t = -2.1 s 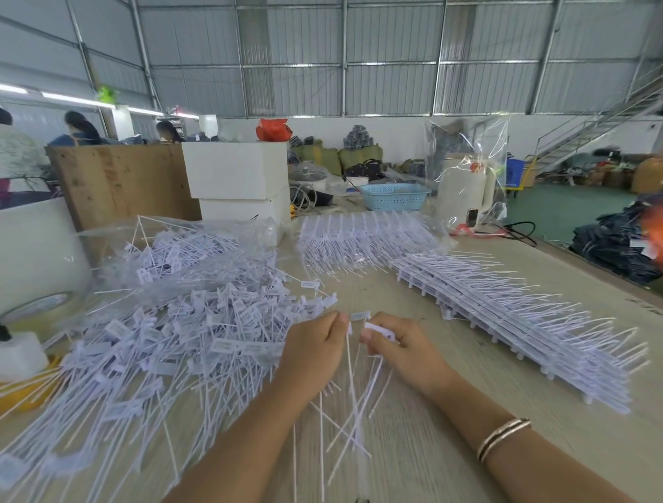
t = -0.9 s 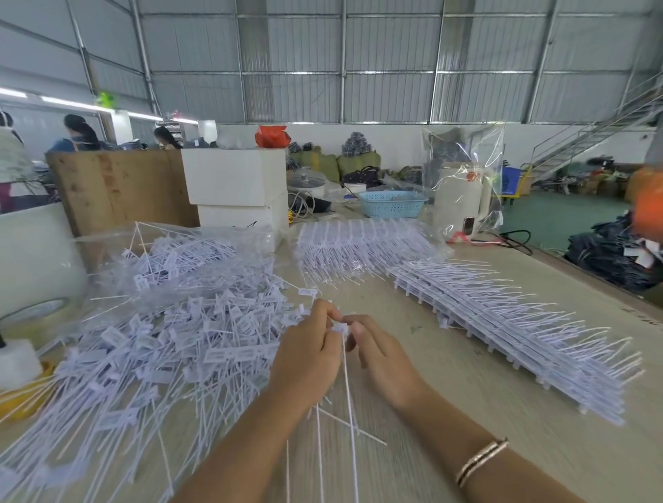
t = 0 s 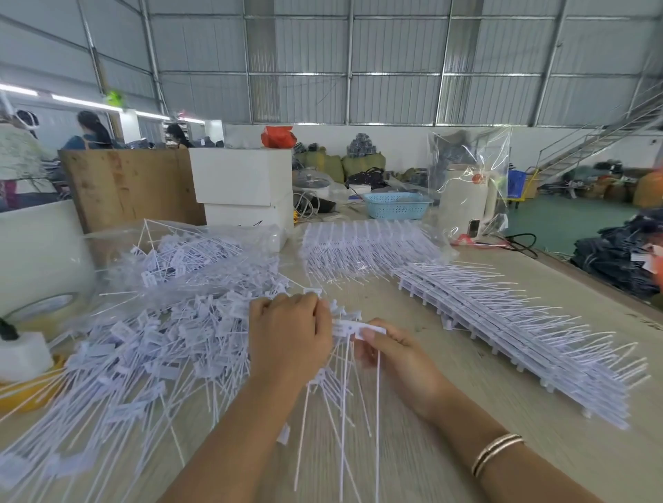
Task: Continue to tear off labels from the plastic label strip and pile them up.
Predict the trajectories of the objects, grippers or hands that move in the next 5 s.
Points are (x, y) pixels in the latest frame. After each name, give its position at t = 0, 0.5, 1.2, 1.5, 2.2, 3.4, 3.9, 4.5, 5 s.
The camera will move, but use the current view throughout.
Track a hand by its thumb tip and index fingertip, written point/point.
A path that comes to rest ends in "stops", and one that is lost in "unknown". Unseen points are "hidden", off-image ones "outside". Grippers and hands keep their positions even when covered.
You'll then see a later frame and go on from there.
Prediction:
white plastic label strip: (334, 327) (341, 325) (338, 334) (326, 332) (339, 335) (325, 324) (348, 320) (355, 308) (381, 295)
left hand: (318, 297)/(314, 320) (358, 313)/(349, 327) (349, 308)/(347, 358) (339, 299)/(343, 347) (349, 322)/(359, 321) (339, 304)/(348, 312) (360, 315)/(362, 302) (335, 307)/(333, 285) (348, 300)/(343, 271)
right hand: (356, 330)/(354, 344) (371, 334)/(369, 349) (358, 328)/(350, 344) (370, 315)/(362, 328) (353, 332)/(348, 354) (373, 320)/(376, 334) (351, 328)/(337, 357) (387, 311)/(376, 343) (406, 307)/(395, 332)

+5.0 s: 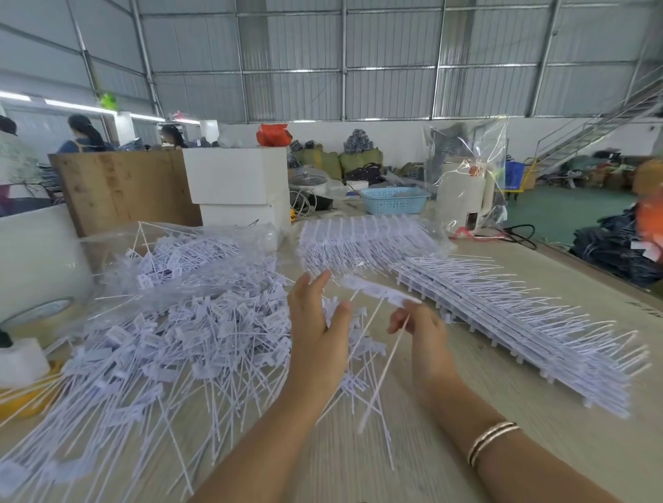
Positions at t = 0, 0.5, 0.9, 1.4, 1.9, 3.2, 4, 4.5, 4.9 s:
white plastic label strip: (379, 291) (361, 318) (350, 332) (351, 336) (344, 318) (357, 329) (326, 316) (315, 306) hidden
pile of loose white labels: (186, 351) (186, 351) (186, 351) (186, 351) (186, 351) (186, 351) (186, 351) (186, 351) (211, 349)
left hand: (345, 298)/(339, 268) (354, 307)/(356, 306) (354, 313)/(340, 343) (350, 314)/(343, 346) (339, 301)/(355, 329) (347, 317)/(347, 318) (332, 315)/(338, 308) (330, 305)/(319, 298) (377, 363)/(390, 336)
right hand: (404, 303)/(394, 328) (379, 317)/(381, 347) (364, 327)/(359, 352) (354, 339)/(354, 350) (367, 310)/(363, 327) (363, 323)/(365, 344) (363, 318)/(371, 336) (358, 313)/(376, 289) (411, 317)/(399, 312)

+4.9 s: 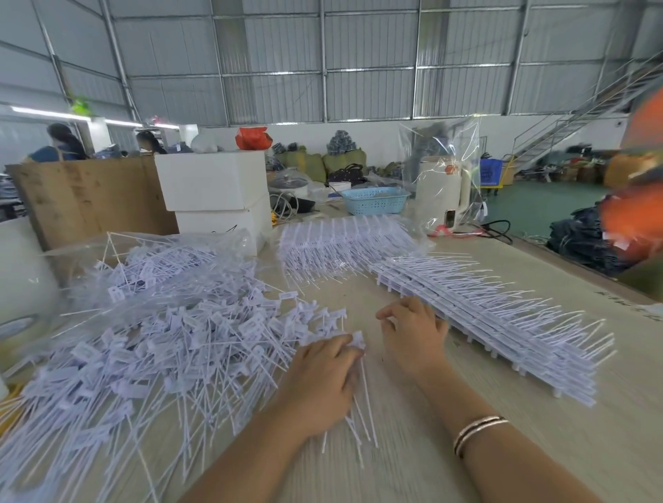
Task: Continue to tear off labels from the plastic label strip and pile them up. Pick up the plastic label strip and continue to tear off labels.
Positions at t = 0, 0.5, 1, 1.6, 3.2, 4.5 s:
white plastic label strip: hidden hidden hidden hidden (355, 357) (236, 373)
pile of loose white labels: (181, 360) (176, 361) (170, 364) (169, 363) (164, 360) (164, 360)
stack of plastic label strips: (487, 314) (487, 314) (487, 314) (487, 314) (480, 314) (467, 321)
left hand: (353, 365)/(366, 337) (345, 342)/(357, 328) (252, 345)/(223, 336) (318, 333)/(309, 318) (326, 291)/(334, 295) (348, 324)/(330, 349)
right hand: (387, 316)/(375, 312) (394, 329)/(390, 326) (328, 351)/(349, 373) (431, 324)/(431, 314) (415, 318)/(415, 330) (347, 333)/(353, 345)

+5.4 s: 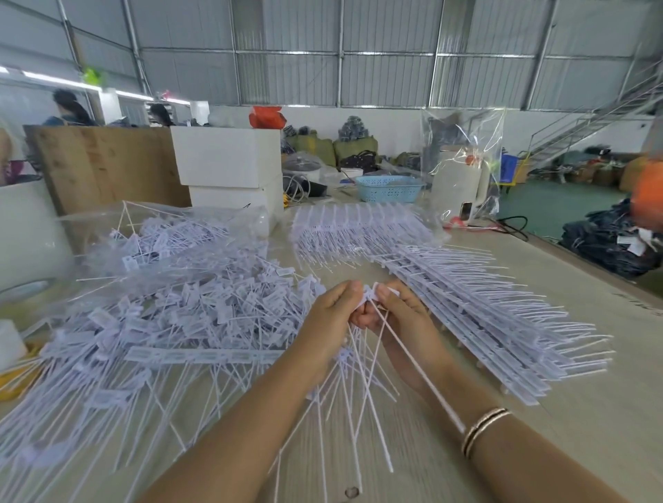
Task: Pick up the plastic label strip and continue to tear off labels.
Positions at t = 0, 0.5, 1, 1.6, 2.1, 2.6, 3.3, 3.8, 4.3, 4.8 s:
white plastic label strip: (264, 356) (250, 359) (257, 352) (228, 361) (240, 355) (248, 351) (257, 360) (254, 355) (260, 349) (281, 345)
left hand: (360, 280)/(379, 302) (350, 302)/(364, 294) (352, 307)/(350, 335) (323, 280)/(329, 319) (339, 307)/(352, 306) (342, 304)/(326, 339) (342, 287)/(340, 329) (344, 315)/(351, 302) (344, 303)/(336, 334) (337, 284)/(349, 314)
right hand: (375, 286)/(367, 297) (362, 285)/(370, 273) (361, 303)/(373, 324) (375, 281)/(373, 293) (372, 286)/(359, 288) (360, 307)/(361, 324) (356, 291)/(349, 304) (385, 282)/(383, 273) (351, 301)/(354, 314) (354, 290)/(349, 298)

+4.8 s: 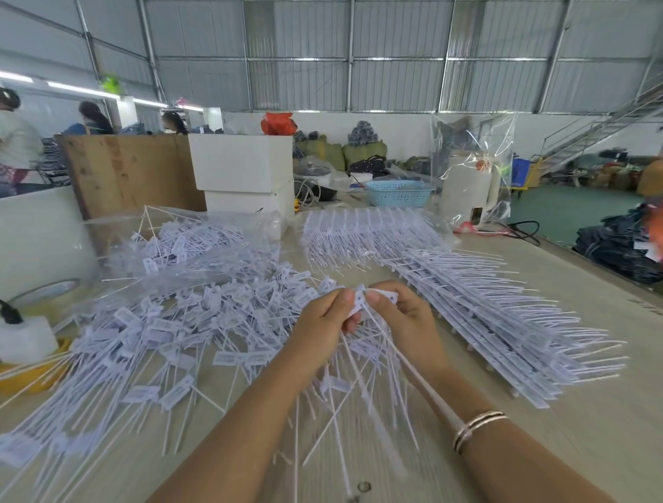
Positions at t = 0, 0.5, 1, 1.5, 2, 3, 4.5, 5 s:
white plastic label strip: (295, 344) (285, 351) (278, 351) (298, 343) (279, 339) (317, 334) (333, 321) (339, 324)
left hand: (350, 286)/(361, 316) (349, 284)/(358, 317) (346, 306)/(356, 306) (351, 309)/(338, 337) (328, 285)/(331, 313) (347, 304)/(333, 336) (346, 295)/(347, 311) (354, 304)/(347, 326)
right hand: (366, 292)/(361, 300) (373, 285)/(367, 296) (384, 286)/(368, 284) (354, 316)/(362, 333) (393, 281)/(390, 294) (364, 308)/(365, 324) (356, 307)/(356, 324) (344, 318)/(342, 336)

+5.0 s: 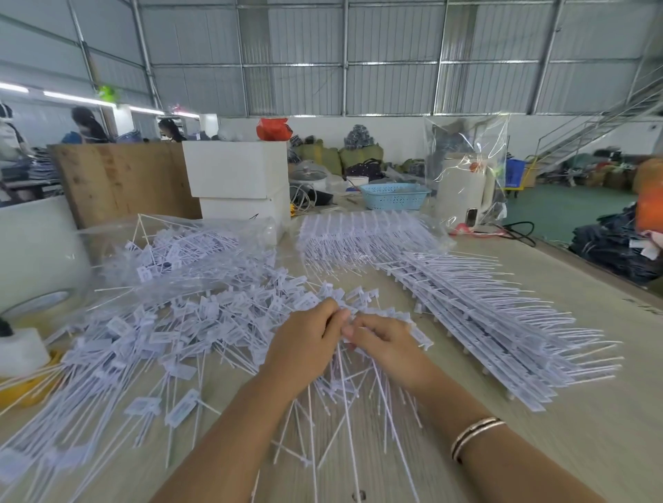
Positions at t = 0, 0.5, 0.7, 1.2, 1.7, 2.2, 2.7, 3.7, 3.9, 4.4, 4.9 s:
white plastic label strip: (331, 330) (329, 312) (288, 292) (338, 314) (350, 310) (354, 308) (335, 317) (351, 317) (352, 308) (322, 292) (293, 286)
left hand: (347, 309)/(340, 331) (332, 287)/(333, 292) (294, 275)/(302, 281) (336, 295)/(340, 300) (339, 305)/(332, 336) (349, 296)/(360, 326) (324, 321)/(343, 331) (342, 305)/(349, 333) (346, 300)/(360, 311) (335, 287)/(328, 318) (300, 284)/(291, 291)
right hand: (336, 323)/(335, 341) (339, 307)/(336, 320) (383, 287)/(378, 302) (340, 312)/(342, 347) (367, 301)/(370, 331) (364, 292)/(357, 310) (372, 294)/(372, 290) (345, 312)/(352, 333) (354, 298)/(355, 317) (370, 281)/(368, 293) (377, 282)/(387, 263)

